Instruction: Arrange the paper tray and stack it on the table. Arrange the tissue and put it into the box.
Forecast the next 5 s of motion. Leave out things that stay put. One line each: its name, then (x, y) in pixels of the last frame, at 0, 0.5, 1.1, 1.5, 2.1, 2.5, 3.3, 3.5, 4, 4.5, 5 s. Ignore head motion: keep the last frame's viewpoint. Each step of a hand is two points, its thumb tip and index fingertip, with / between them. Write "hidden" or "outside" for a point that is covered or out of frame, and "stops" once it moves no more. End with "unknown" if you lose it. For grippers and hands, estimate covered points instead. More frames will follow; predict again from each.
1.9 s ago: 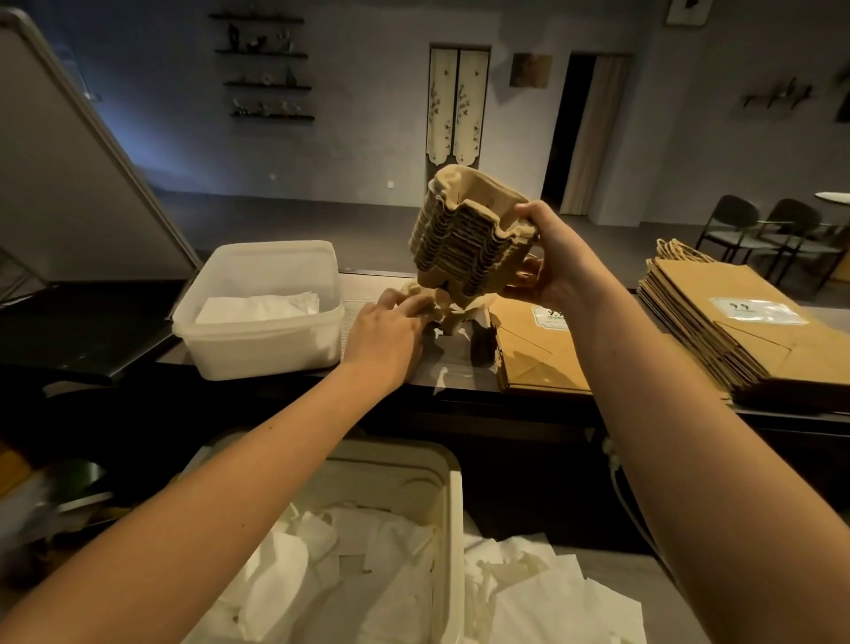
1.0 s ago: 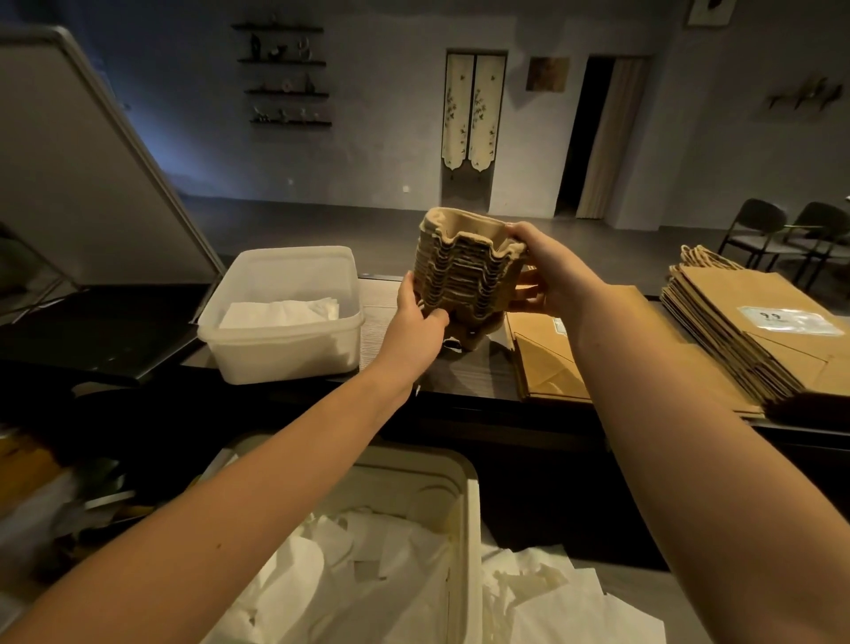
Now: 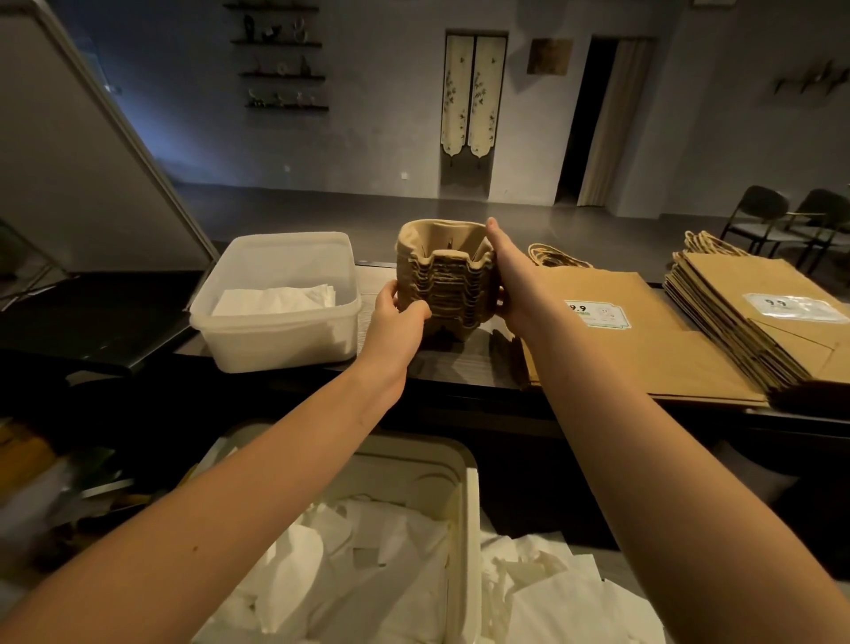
translucent plastic box with folded tissues: (279, 301) (279, 301) (279, 301) (287, 299) (256, 308) (203, 409) outside outside outside outside outside
left hand: (424, 312)/(404, 280) (442, 344)/(405, 296) (351, 336)/(359, 301) (294, 340)/(281, 288) (231, 351)/(221, 334) (50, 513)/(60, 521) outside outside outside outside outside
right hand: (484, 224)/(476, 251) (521, 240)/(514, 249) (459, 310)/(448, 303) (367, 310)/(367, 304) (353, 305)/(354, 307) (389, 254)/(379, 271) (753, 561)/(702, 517) outside/(753, 620) outside outside outside

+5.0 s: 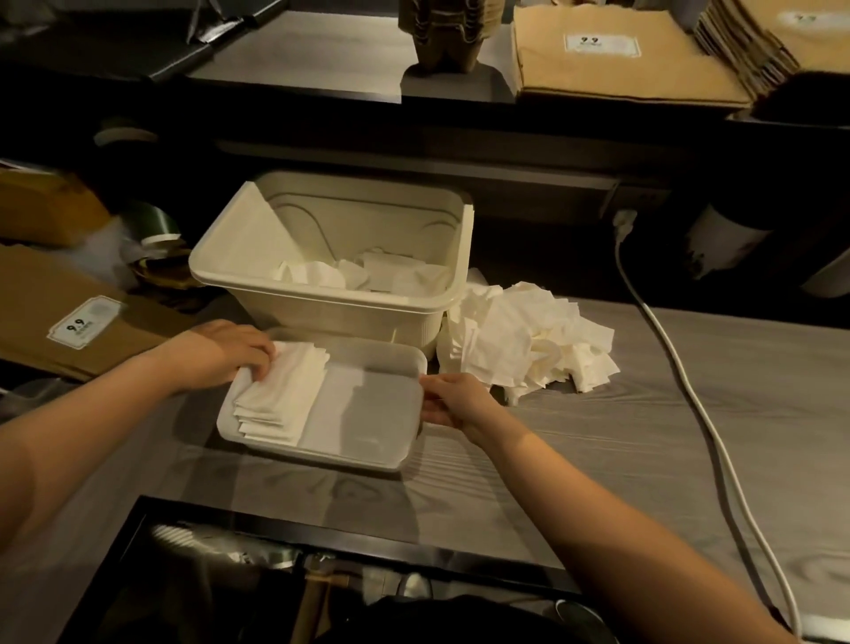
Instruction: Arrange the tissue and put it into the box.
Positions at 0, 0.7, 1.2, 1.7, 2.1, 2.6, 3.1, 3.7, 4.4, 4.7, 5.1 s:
pile of loose white tissues: (523, 339) (523, 339) (523, 339) (523, 339) (523, 339) (523, 339) (523, 339) (523, 339) (518, 361) (518, 395) (517, 427)
left hand: (243, 383)/(262, 381) (301, 386)/(328, 370) (421, 356)/(442, 331) (515, 331)/(524, 329) (522, 320)/(531, 320) (529, 314)/(541, 322) (520, 350)/(528, 342) (512, 311)/(503, 276) (511, 318)/(500, 305) (511, 347)/(502, 333) (508, 342)/(504, 312)
right hand: (420, 378)/(412, 391) (421, 363)/(413, 380) (478, 384)/(474, 392) (529, 315)/(530, 313) (537, 301)/(539, 299) (531, 307)/(532, 311) (542, 354)/(549, 317) (516, 316)/(527, 285) (520, 329)/(527, 316) (516, 360)/(524, 345) (521, 377)/(529, 348)

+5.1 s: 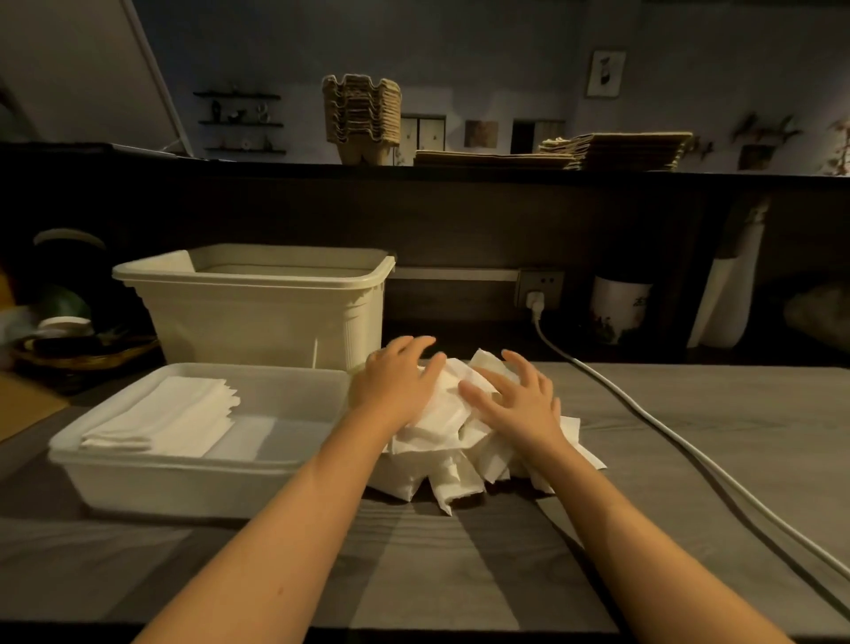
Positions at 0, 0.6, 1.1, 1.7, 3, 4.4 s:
small stack of flat white tissues: hidden hidden (463, 390) (461, 386) (480, 386) (572, 346)
left hand: (438, 348)/(432, 331) (408, 327)/(419, 307) (428, 347)/(427, 325) (455, 346)/(438, 304) (432, 333)/(454, 331) (461, 443)/(452, 391)
right hand: (459, 382)/(464, 365) (461, 394)/(434, 375) (484, 369)/(468, 363) (482, 364)/(473, 337) (491, 359)/(481, 364) (568, 343)/(563, 342)

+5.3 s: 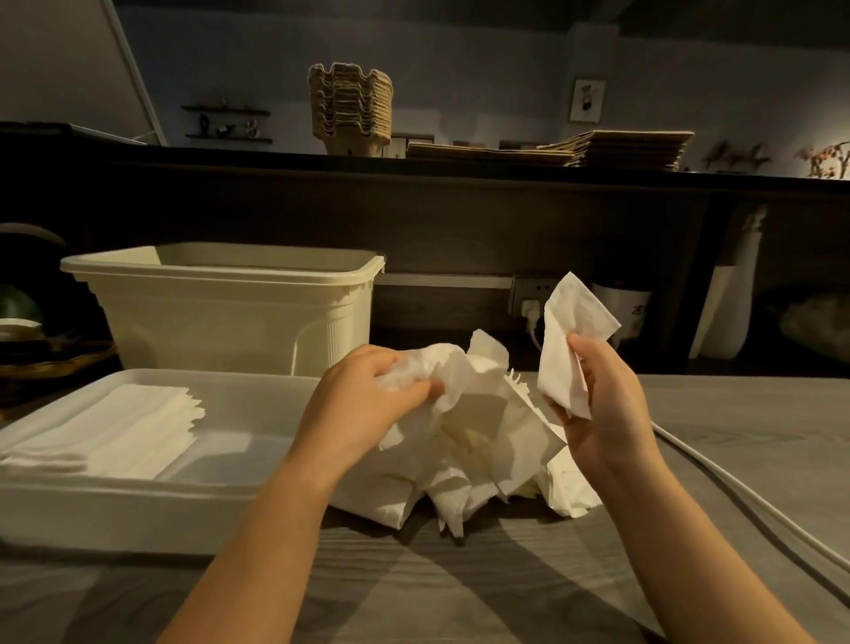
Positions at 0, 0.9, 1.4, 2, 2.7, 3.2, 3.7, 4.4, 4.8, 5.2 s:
pile of loose white tissues: (465, 462) (461, 482) stops
small stack of flat white tissues: (574, 341) (518, 360) (502, 363) (535, 342) (521, 352) (517, 355) (496, 377) (507, 380) (502, 381) (552, 353)
crumpled bunch of white tissues: (432, 385) (419, 346) (443, 385) (438, 401) (472, 423) (474, 441) (449, 420) (459, 428) (460, 429) (440, 411)
left hand: (442, 375)/(426, 367) (395, 316)/(406, 328) (448, 356)/(457, 364) (434, 345)/(451, 361) (500, 389)/(504, 337) (520, 415)/(513, 392) (482, 367)/(480, 339) (495, 380)/(495, 339) (500, 381)/(500, 346) (426, 332)/(449, 321)
right hand: (566, 334)/(565, 330) (498, 365)/(486, 347) (502, 354)/(494, 342) (529, 342)/(499, 339) (528, 338)/(521, 329) (523, 342)/(516, 330) (502, 349)/(493, 343) (509, 343)/(510, 342) (505, 346)/(487, 353) (553, 331)/(529, 342)

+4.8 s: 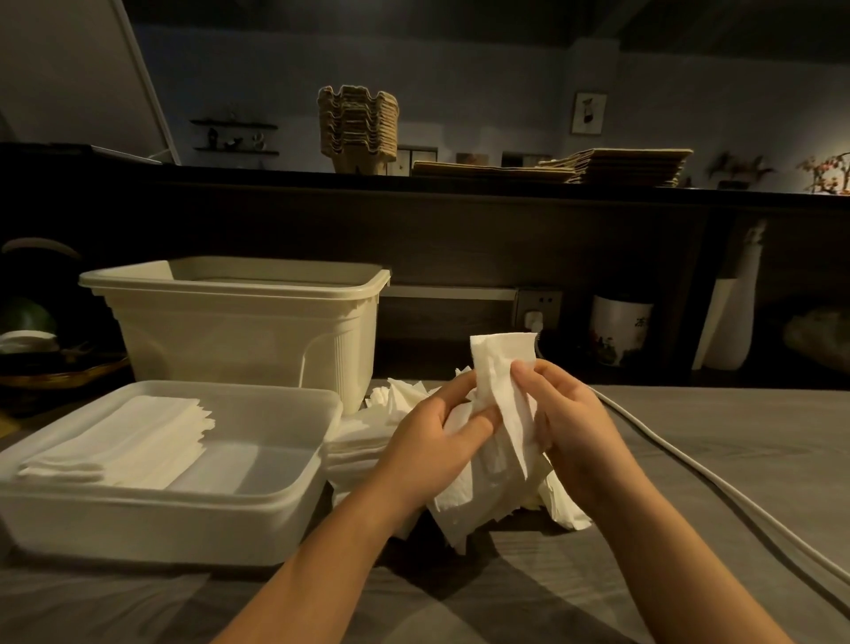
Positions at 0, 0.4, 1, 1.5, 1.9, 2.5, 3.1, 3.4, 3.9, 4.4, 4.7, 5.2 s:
small stack of flat white tissues: (506, 394) (554, 367) (499, 402) (540, 369) (522, 409) (504, 405) (502, 411) (485, 403) (493, 406) (489, 409) (528, 382) (466, 439)
crumpled bunch of white tissues: (465, 441) (445, 423) (432, 389) (460, 398) (423, 414) (426, 396) (417, 394) (407, 388) (418, 393) (412, 405) (424, 412) (422, 388)
left hand: (503, 394)/(504, 360) (432, 346)/(454, 336) (428, 339)/(427, 311) (477, 381)/(464, 343) (450, 336)/(438, 338) (486, 379)/(470, 329) (458, 361)/(463, 358) (443, 349)/(447, 354) (464, 363)/(463, 360) (443, 346)/(457, 343) (408, 326)/(425, 332) (466, 361)/(454, 352)
right hand: (509, 360)/(491, 367) (555, 345)/(532, 355) (499, 376)/(469, 370) (550, 352)/(529, 339) (530, 375)/(521, 370) (523, 389)/(493, 370) (510, 402)/(490, 383) (496, 393)/(468, 376) (500, 379)/(476, 367) (489, 375)/(489, 341) (540, 356)/(514, 335) (452, 427)/(434, 409)

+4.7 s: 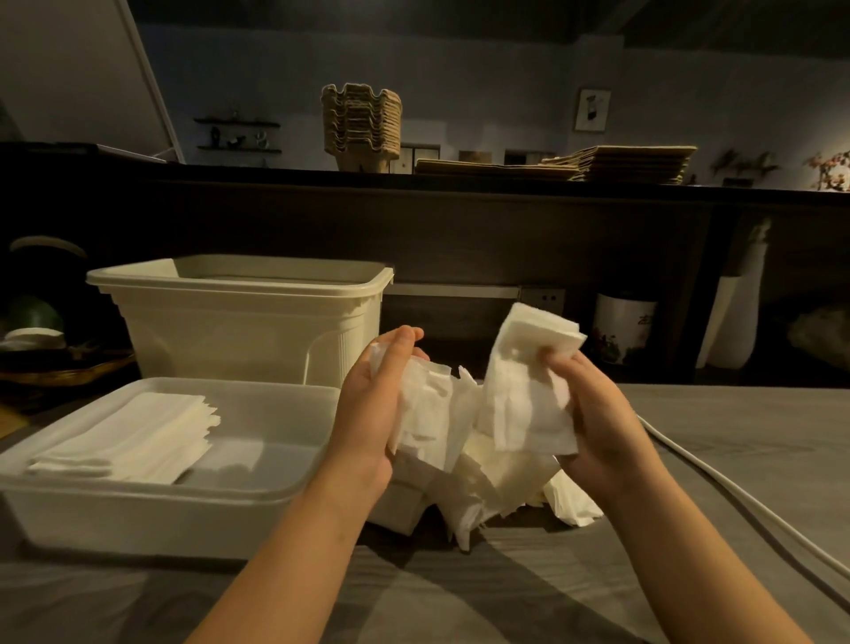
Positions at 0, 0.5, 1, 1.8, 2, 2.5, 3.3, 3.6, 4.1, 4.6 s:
small stack of flat white tissues: (531, 380) (470, 436) (496, 417) (504, 422) (506, 423) (509, 428) (514, 423) (512, 418) (502, 417) (499, 418)
crumpled bunch of white tissues: (428, 409) (426, 385) (443, 383) (437, 380) (447, 383) (436, 388) (451, 383) (451, 380) (433, 404) (418, 418)
left hand: (412, 323)/(429, 329) (470, 358)/(458, 350) (462, 376)/(454, 335) (407, 348)/(422, 320) (422, 362)/(440, 341) (402, 323)/(448, 347) (450, 356)/(460, 339) (425, 326)/(463, 328) (458, 362)/(472, 342) (440, 353)/(445, 345)
right hand: (544, 353)/(518, 332) (456, 424)/(438, 405) (487, 377)/(481, 373) (485, 384)/(483, 381) (495, 377)/(492, 372) (491, 383)/(488, 377) (509, 386)/(483, 361) (513, 380)/(494, 367) (483, 390)/(486, 377) (494, 379)/(489, 381)

